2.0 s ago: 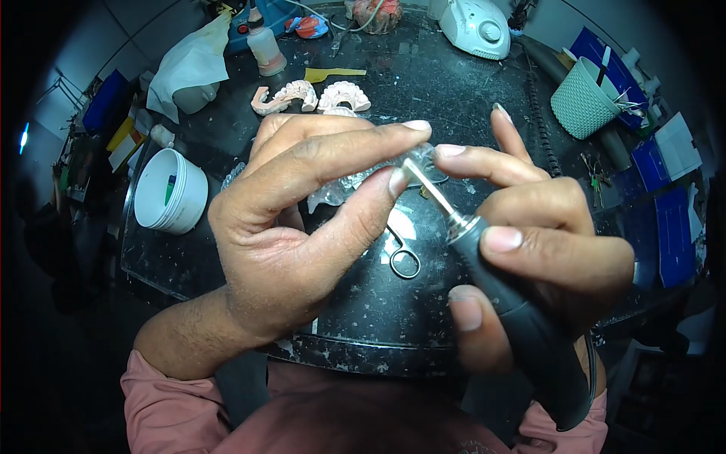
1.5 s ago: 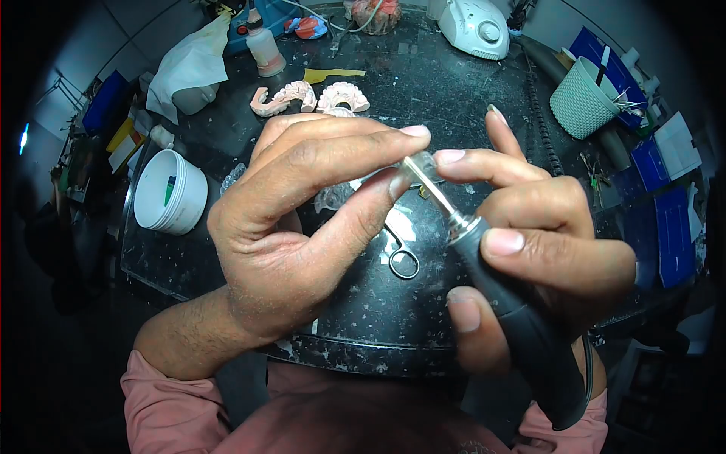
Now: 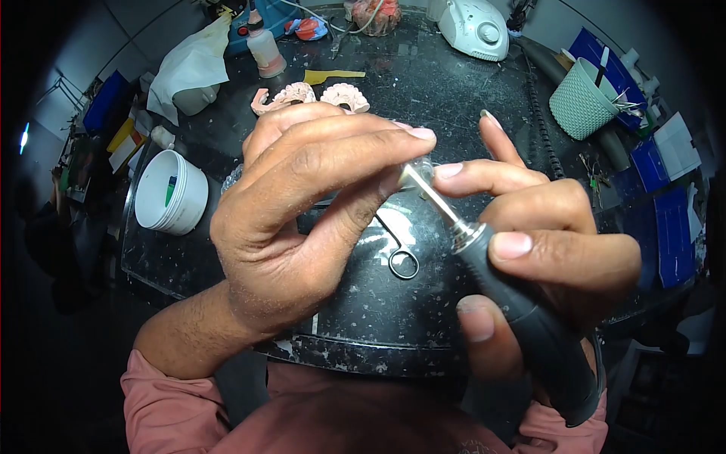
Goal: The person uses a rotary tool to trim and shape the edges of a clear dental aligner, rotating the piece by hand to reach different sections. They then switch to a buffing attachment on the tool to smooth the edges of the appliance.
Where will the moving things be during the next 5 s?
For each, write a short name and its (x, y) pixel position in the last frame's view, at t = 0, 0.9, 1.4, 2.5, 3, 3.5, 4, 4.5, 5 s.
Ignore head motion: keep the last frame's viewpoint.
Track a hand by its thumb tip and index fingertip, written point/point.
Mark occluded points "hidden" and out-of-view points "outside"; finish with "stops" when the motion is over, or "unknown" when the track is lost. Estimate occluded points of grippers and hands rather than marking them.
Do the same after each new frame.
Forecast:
clear dental aligner: (416, 173) (404, 179) (384, 168) (385, 143) (379, 128) (374, 135) (378, 140) (377, 139) (406, 169)
dark gray rotary handpiece: (531, 318) (537, 287) (504, 301) (495, 328) (493, 312) (495, 304) (495, 298) (496, 298) (589, 222)
left hand: (379, 193)/(404, 152) (377, 200)/(383, 166) (369, 193)/(367, 162) (337, 190)/(373, 165) (350, 189)/(373, 163) (373, 198)/(374, 171) (365, 197)/(376, 175) (370, 201)/(381, 175) (391, 203)/(401, 175)
right hand: (449, 304)/(457, 267) (497, 347)/(562, 207) (445, 362)/(516, 225) (427, 352)/(477, 258) (419, 327)/(476, 241) (410, 318)/(454, 241) (413, 325)/(472, 226) (407, 319)/(466, 226) (553, 162)/(545, 99)

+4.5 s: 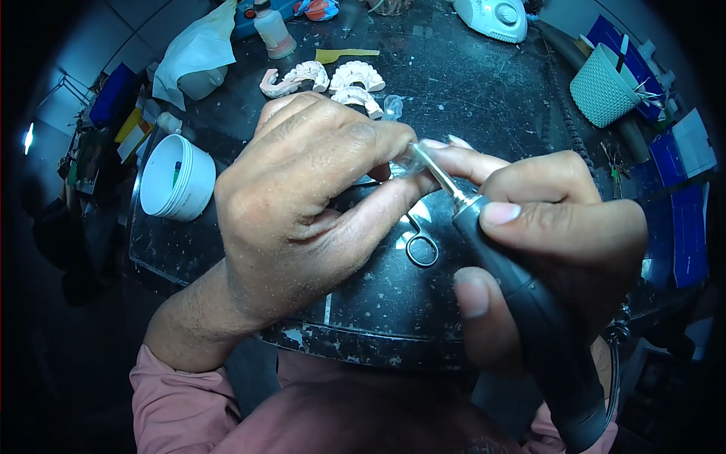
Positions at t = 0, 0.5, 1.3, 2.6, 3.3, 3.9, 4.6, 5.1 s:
clear dental aligner: (395, 113) (427, 146) (430, 140) (439, 172) (406, 162) (400, 160) (398, 159) (405, 161)
dark gray rotary handpiece: (531, 296) (625, 214) (544, 41) (577, 202) (489, 273) (486, 292) (483, 275) (487, 292)
left hand: (387, 182)/(400, 152) (411, 183)/(421, 153) (407, 153)/(410, 101) (441, 206)/(442, 149) (411, 181)/(423, 123) (432, 181)/(416, 116) (429, 176)/(409, 112) (433, 176)/(426, 110)
right hand: (430, 316)/(500, 211) (591, 143)/(577, 76) (507, 18)/(525, 7) (494, 188)/(494, 124) (423, 319)/(507, 223) (408, 311)/(502, 222) (402, 318)/(518, 234) (399, 315)/(484, 228)

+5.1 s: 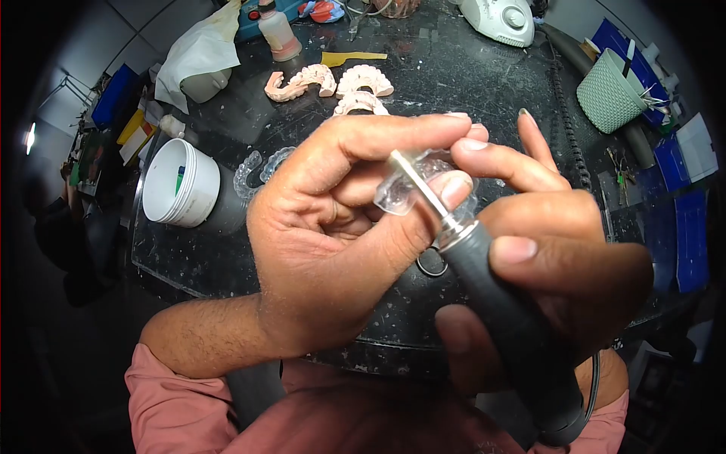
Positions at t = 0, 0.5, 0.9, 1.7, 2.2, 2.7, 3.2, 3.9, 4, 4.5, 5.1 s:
clear dental aligner: (422, 175) (420, 175) (423, 176) (412, 174) (415, 170) (466, 155) (477, 170) (491, 154) (483, 166) (485, 163) (466, 129)
dark gray rotary handpiece: (505, 312) (499, 322) (497, 322) (493, 339) (505, 338) (607, 209) (611, 215) (620, 210) (621, 219) (613, 217) (551, 251)
left hand: (451, 191)/(444, 122) (449, 191)/(440, 119) (455, 195)/(448, 120) (441, 193)/(446, 93) (444, 192)/(421, 50) (471, 189)/(468, 119) (411, 142)/(449, 141) (422, 153)/(450, 124) (416, 152)/(450, 136) (423, 154)/(459, 139) (403, 136)/(433, 119)
right hand: (415, 333)/(506, 251) (422, 355)/(503, 272) (415, 341)/(488, 271) (413, 348)/(466, 283) (417, 329)/(459, 254) (541, 164)/(556, 106) (519, 194)/(548, 129) (543, 171)/(569, 111) (528, 182)/(561, 118) (530, 189)/(572, 102) (478, 263)/(544, 169)

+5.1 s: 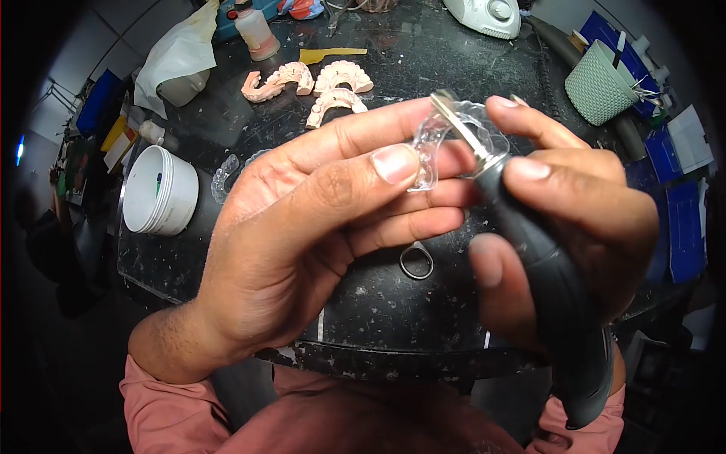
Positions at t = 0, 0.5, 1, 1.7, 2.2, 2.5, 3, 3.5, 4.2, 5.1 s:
dark gray rotary handpiece: (544, 261) (544, 260) (547, 275) (556, 286) (570, 289) (566, 303) (567, 302) (572, 303) (571, 286) (568, 272)
left hand: (372, 136)/(412, 115) (382, 138)/(415, 114) (401, 149)/(415, 101) (402, 174)/(411, 94) (399, 180)/(414, 95) (401, 186)/(416, 99) (399, 183)/(421, 89) (408, 189)/(418, 90) (421, 184)/(414, 91) (431, 191)/(410, 105)
right hand: (462, 274)/(536, 169) (447, 275)/(534, 169) (453, 289)/(541, 177) (471, 326)/(565, 215) (480, 323)/(566, 201) (458, 346)/(543, 228) (465, 348)/(547, 232) (470, 346)/(554, 227) (473, 298)/(573, 193) (473, 282)/(562, 185)

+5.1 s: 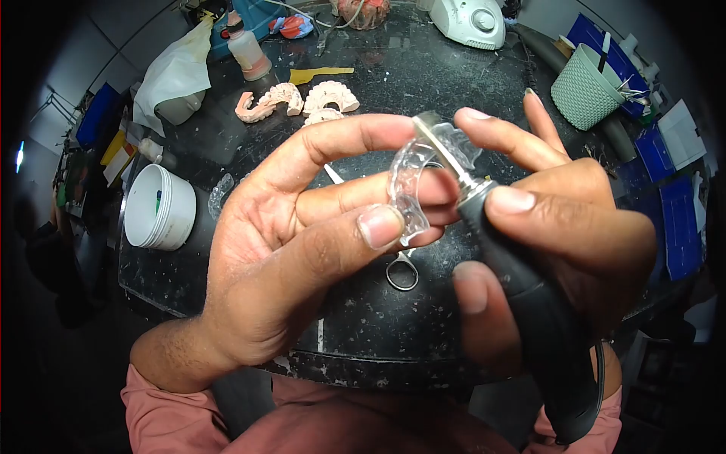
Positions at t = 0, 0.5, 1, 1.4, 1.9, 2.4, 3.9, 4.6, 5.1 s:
clear dental aligner: (414, 157) (410, 158) (421, 156) (417, 163) (417, 159) (410, 163) (419, 169) (433, 193) (418, 226)
dark gray rotary handpiece: (525, 281) (521, 291) (554, 296) (552, 305) (540, 304) (523, 309) (597, 223) (597, 215) (582, 230)
left hand: (391, 211)/(384, 128) (390, 218)/(384, 121) (398, 221)/(390, 113) (390, 222)/(379, 115) (390, 221)/(388, 118) (388, 206)/(390, 129) (385, 182)/(408, 142) (400, 200)/(432, 196) (385, 194)/(426, 232)
right hand: (435, 292)/(516, 199) (435, 302)/(523, 207) (463, 303)/(556, 202) (469, 333)/(565, 212) (444, 328)/(513, 232) (429, 300)/(514, 214) (503, 189)/(529, 100) (503, 175)/(537, 99) (467, 211)/(503, 135)

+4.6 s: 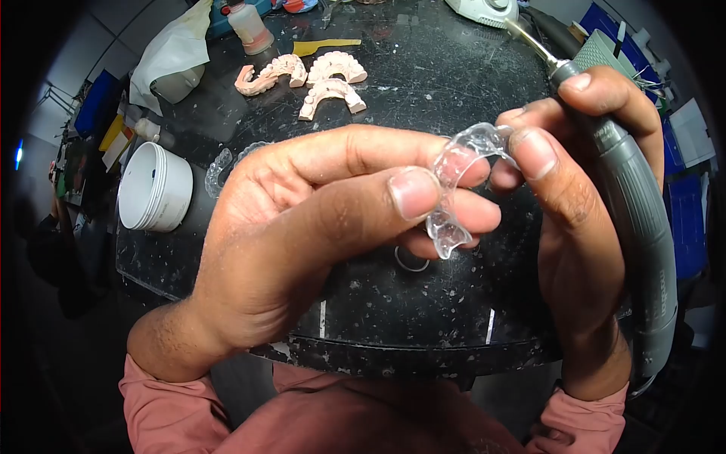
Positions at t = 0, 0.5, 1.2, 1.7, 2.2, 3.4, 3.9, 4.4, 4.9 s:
clear dental aligner: (456, 161) (438, 200) (422, 140) (429, 146) (428, 143) (428, 122) (430, 138) (430, 140) (427, 135)
dark gray rotary handpiece: (633, 199) (617, 213) (581, 269) (572, 277) (575, 301) (588, 300) (587, 294) (560, 296) (554, 311)
left hand: (423, 164)/(452, 168) (405, 157)/(446, 207) (378, 146)/(445, 139) (394, 160)/(441, 136) (397, 159)/(444, 133) (405, 189)/(415, 124) (417, 193)/(434, 133) (409, 185)/(433, 134) (414, 179)/(437, 126)
right hand: (534, 146)/(569, 69) (491, 185)/(535, 102) (532, 320)/(604, 156) (465, 324)/(566, 194) (473, 307)/(560, 189) (496, 358)/(580, 207) (488, 349)/(581, 195) (447, 306)/(547, 198) (443, 322)/(526, 216)

